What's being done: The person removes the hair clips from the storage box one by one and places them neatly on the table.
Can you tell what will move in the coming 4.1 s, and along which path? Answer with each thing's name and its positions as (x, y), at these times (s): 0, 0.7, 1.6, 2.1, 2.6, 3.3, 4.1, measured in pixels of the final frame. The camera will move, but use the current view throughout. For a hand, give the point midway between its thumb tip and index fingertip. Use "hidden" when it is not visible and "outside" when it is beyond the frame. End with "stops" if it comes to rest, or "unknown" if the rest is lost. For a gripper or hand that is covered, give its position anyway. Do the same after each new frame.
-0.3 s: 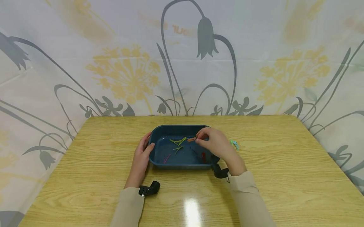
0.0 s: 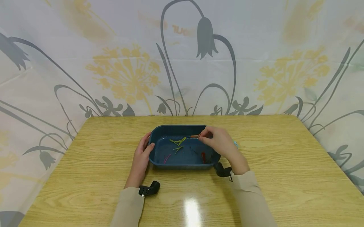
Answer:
orange hair clip: (196, 136) (207, 130) (218, 128) (220, 130) (225, 132) (226, 137) (225, 142)
right hand: (201, 139) (211, 131) (221, 127) (223, 127) (227, 128) (228, 133) (227, 137)

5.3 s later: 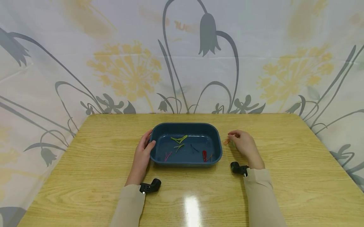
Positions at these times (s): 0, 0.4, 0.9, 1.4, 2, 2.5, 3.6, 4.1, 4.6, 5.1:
right hand: (230, 134) (231, 132) (229, 129) (222, 128) (214, 129) (207, 133) (194, 145) (191, 149) (185, 150) (176, 146)

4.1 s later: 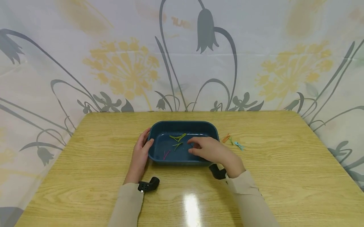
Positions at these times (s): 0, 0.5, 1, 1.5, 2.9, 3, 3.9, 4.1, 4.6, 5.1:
pink hair clip: (166, 154) (166, 154) (166, 154) (166, 154) (167, 147) (168, 145) (175, 139) (178, 138) (183, 137) (192, 136)
right hand: (189, 147) (183, 148) (174, 145) (166, 151) (170, 147) (172, 145) (180, 140) (182, 139) (187, 140) (195, 140)

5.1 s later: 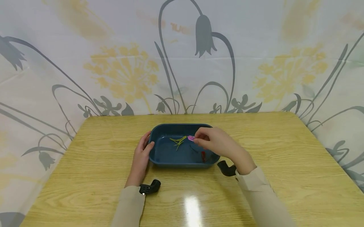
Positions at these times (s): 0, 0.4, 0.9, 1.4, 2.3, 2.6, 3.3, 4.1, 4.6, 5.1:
pink hair clip: (192, 138) (199, 139) (207, 134) (218, 130) (231, 138) (235, 139) (235, 140) stops
right hand: (195, 142) (202, 141) (210, 136) (220, 131) (233, 136) (236, 136) (238, 137) (239, 137) (237, 133) (222, 131)

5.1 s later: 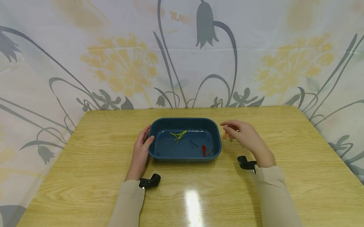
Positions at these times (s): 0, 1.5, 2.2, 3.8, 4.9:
red hair clip: (204, 150) (204, 150) (204, 150) hidden (196, 136)
right hand: (223, 126) (204, 138) (202, 143) unknown

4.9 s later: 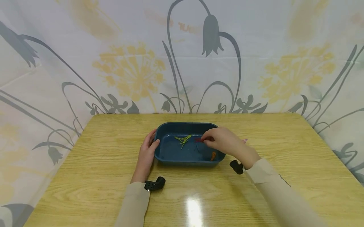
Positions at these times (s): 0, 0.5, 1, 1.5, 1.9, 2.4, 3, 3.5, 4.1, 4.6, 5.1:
red hair clip: (200, 140) (206, 135) (213, 131) (217, 131) (222, 130) (228, 131) (235, 132) (238, 135) (247, 135) (247, 137) (244, 138)
right hand: (204, 141) (210, 139) (217, 134) (221, 133) (225, 132) (231, 132) (239, 133) (242, 135) (251, 137) (251, 138) (249, 140)

